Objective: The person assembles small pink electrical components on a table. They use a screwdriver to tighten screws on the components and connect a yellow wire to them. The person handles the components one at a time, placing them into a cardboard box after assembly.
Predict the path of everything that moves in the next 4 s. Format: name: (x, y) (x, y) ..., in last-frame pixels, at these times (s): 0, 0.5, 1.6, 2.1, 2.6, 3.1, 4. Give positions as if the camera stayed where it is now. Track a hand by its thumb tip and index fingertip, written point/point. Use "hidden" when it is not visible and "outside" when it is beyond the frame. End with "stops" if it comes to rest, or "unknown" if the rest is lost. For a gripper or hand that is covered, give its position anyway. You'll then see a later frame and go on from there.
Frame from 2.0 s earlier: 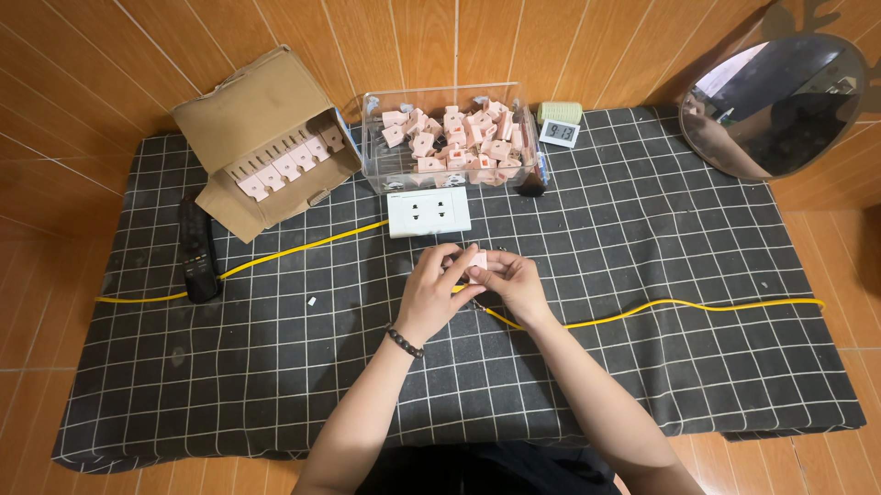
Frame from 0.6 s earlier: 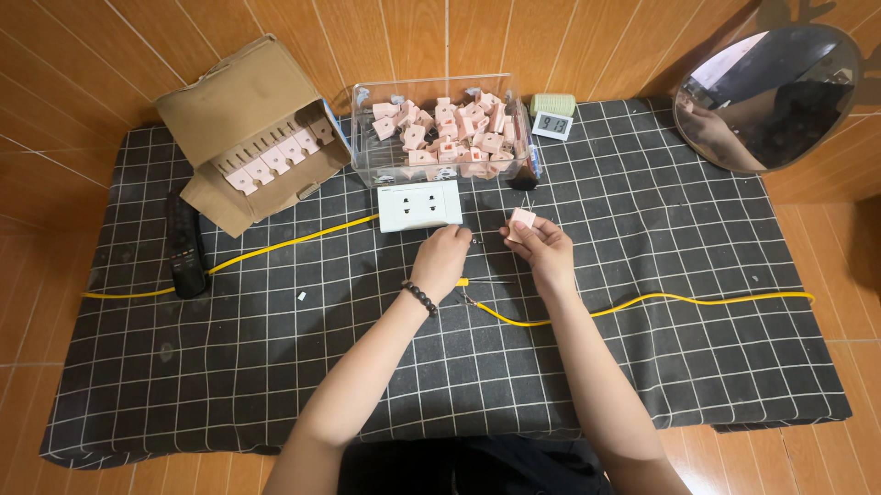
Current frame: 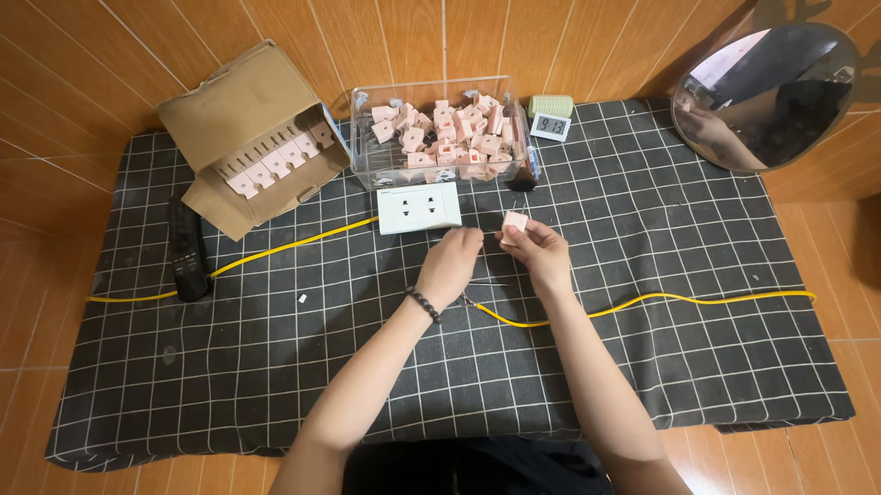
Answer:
pink plug: (513, 226) (473, 244) (456, 243) (453, 247) (454, 249) (455, 251) (462, 255)
left hand: (479, 245)/(477, 245) (465, 257)/(467, 249) (458, 248)/(452, 234) (456, 249)/(449, 234) (458, 251)/(451, 236) (459, 253)/(452, 238) (462, 258)/(456, 244)
right hand: (506, 227)/(511, 220) (463, 262)/(473, 235) (462, 267)/(470, 233) (480, 257)/(477, 245) (479, 252)/(480, 250) (476, 257)/(475, 251) (469, 250)/(466, 256)

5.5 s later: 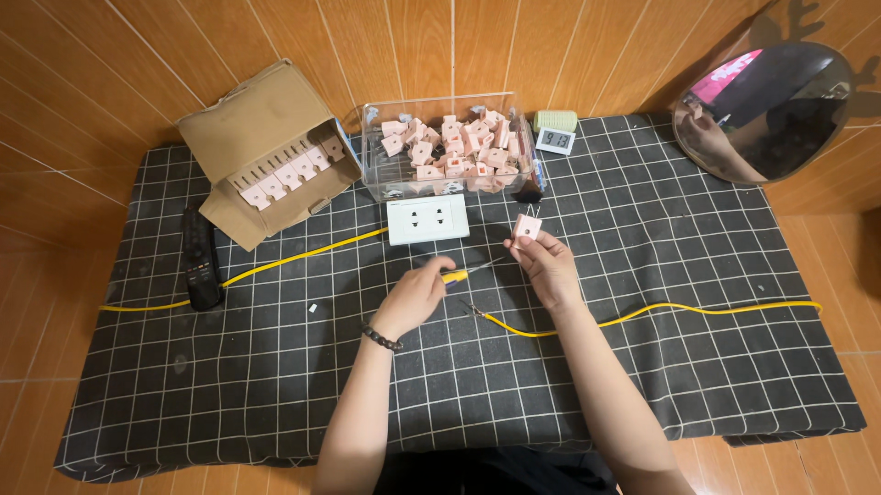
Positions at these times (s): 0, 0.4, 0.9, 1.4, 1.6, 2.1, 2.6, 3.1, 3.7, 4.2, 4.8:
yellow and blue screwdriver: (457, 275) (446, 243) (460, 264) (463, 268) (464, 266) (460, 264) stops
left hand: (438, 288)/(454, 269) (430, 249)/(442, 236) (464, 268)/(460, 257) (469, 272)/(464, 263) (466, 269)/(462, 263) (454, 262)/(456, 255) (453, 262)/(454, 253) (456, 264)/(456, 250) (454, 264)/(453, 259) (460, 266)/(458, 264) (457, 264)/(451, 250)
right hand: (521, 237)/(519, 231) (520, 236)/(522, 233) (515, 241)/(521, 238) (508, 245)/(519, 239) stops

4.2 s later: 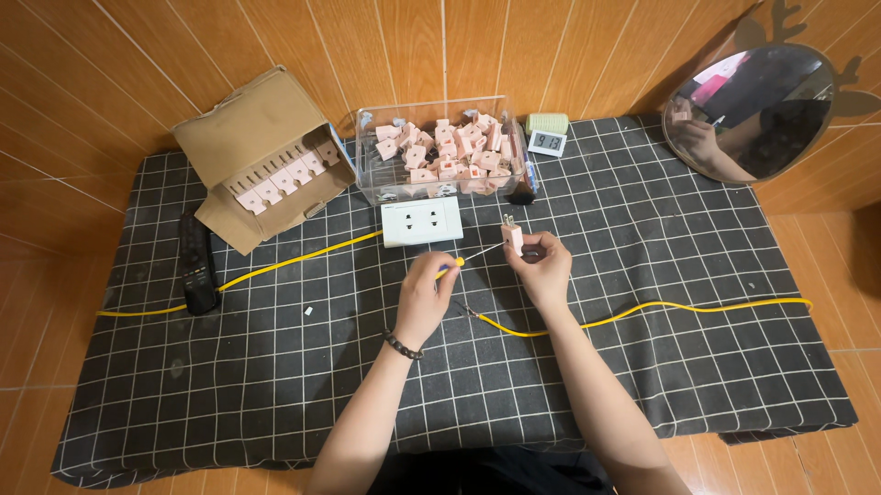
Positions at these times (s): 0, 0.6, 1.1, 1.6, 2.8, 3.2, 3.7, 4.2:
pink plug: (513, 239) (512, 239) (514, 241) (532, 231) (308, 160) (309, 146) hidden hidden
left hand: (457, 266)/(454, 265) (454, 264)/(448, 250) (460, 274)/(468, 260) (455, 278)/(456, 267) (313, 168)/(298, 159) (317, 147)/(315, 146) (308, 140)/(309, 140) (304, 144)/(304, 139)
right hand: (504, 250)/(520, 242) (504, 251)/(522, 241) (504, 252)/(521, 243) (520, 239)/(537, 231) (468, 275)/(463, 263) stops

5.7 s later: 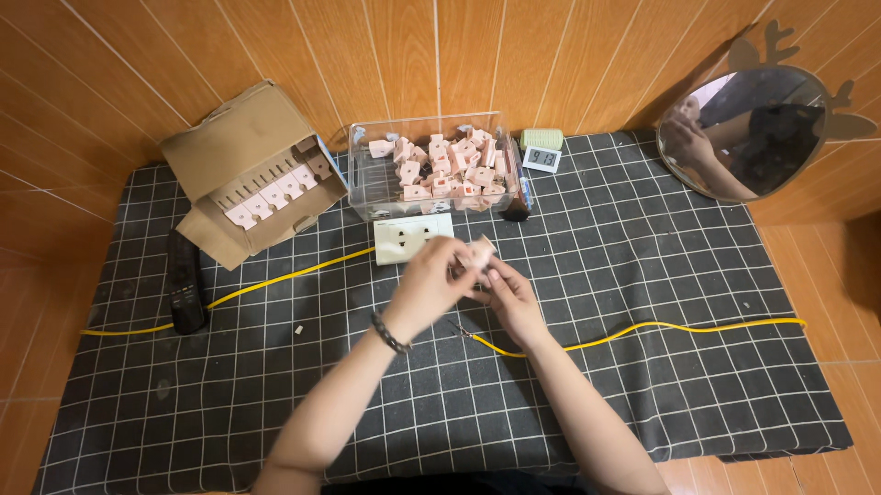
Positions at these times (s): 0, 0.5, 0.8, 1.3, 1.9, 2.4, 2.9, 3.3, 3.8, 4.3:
pink plug: (478, 256) (496, 256) (500, 258) (503, 257) (500, 257) (494, 262) stops
yellow and blue screwdriver: hidden (444, 293) (431, 282) (433, 285) (440, 288) (433, 282) stops
left hand: (473, 270)/(466, 260) (430, 308)/(436, 290) (414, 289)/(424, 277) (433, 294)/(433, 276) (432, 296)/(442, 290) (426, 288)/(433, 284) (429, 285)/(434, 270) (425, 286)/(429, 277) (412, 274)/(424, 282) (433, 287)/(429, 262)
right hand: (490, 272)/(478, 252) (509, 261)/(488, 243) (513, 262)/(491, 240) (516, 261)/(496, 241) (515, 260)/(495, 243) (497, 268)/(494, 247) (494, 269)/(498, 246) stops

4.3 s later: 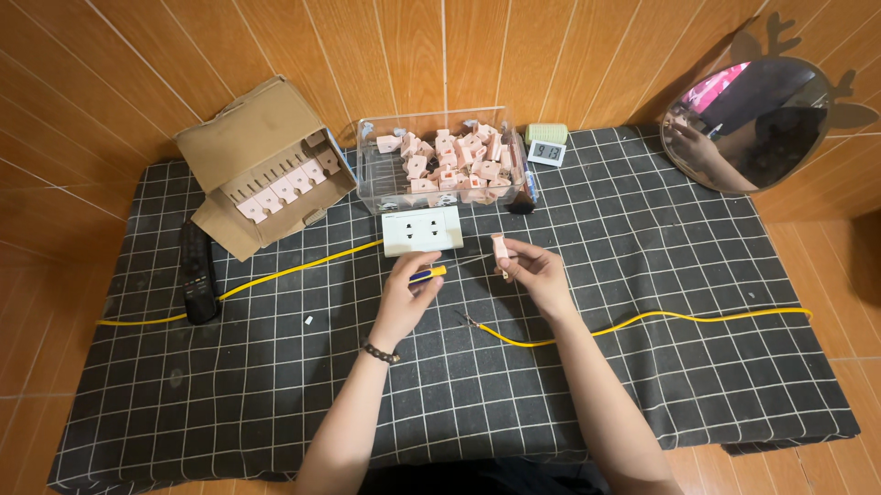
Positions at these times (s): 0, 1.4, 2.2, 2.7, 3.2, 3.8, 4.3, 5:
left hand: (442, 278)/(438, 254) (438, 273)/(438, 261) (432, 273)/(436, 266) (436, 276)/(436, 257) (427, 269)/(434, 265) stops

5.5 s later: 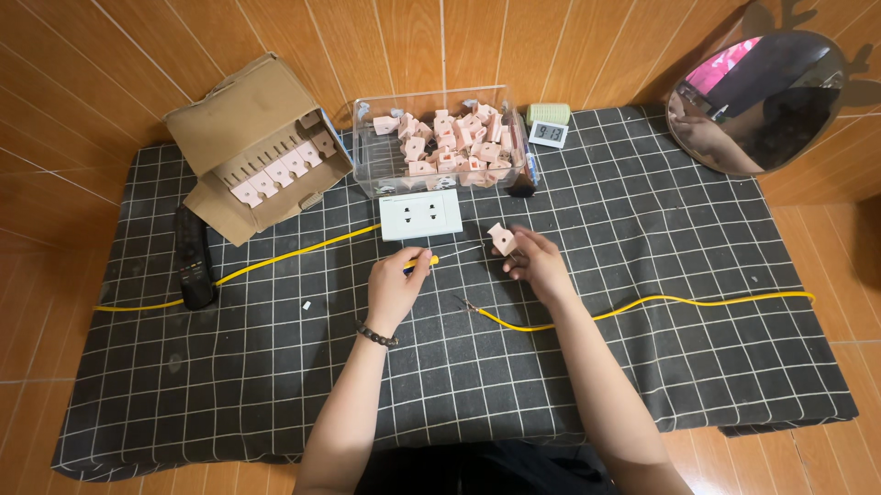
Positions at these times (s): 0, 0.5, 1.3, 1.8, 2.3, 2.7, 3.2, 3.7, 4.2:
pink plug: (502, 239) (543, 229) (543, 230) (543, 230) (543, 230) (542, 230) (520, 234) (471, 279) (476, 274)
yellow and blue screwdriver: (429, 260) (437, 263) (433, 260) (431, 262) (428, 258) (427, 259) (433, 255) (438, 288) (400, 264)
left hand: (428, 253)/(429, 254) (438, 256)/(437, 257) (430, 254)/(432, 255) (430, 254)/(433, 255) (425, 253)/(428, 253) (423, 252)/(427, 253) (429, 259)/(434, 241) (465, 286)/(465, 267) (419, 260)/(415, 245)
right hand: (516, 234)/(511, 230) (536, 238)/(555, 218) (493, 272)/(491, 242) (493, 259)/(489, 252) (521, 260)/(505, 251) (539, 236)/(538, 226) (512, 247)/(527, 232) (471, 299)/(468, 271) (475, 293)/(475, 265)

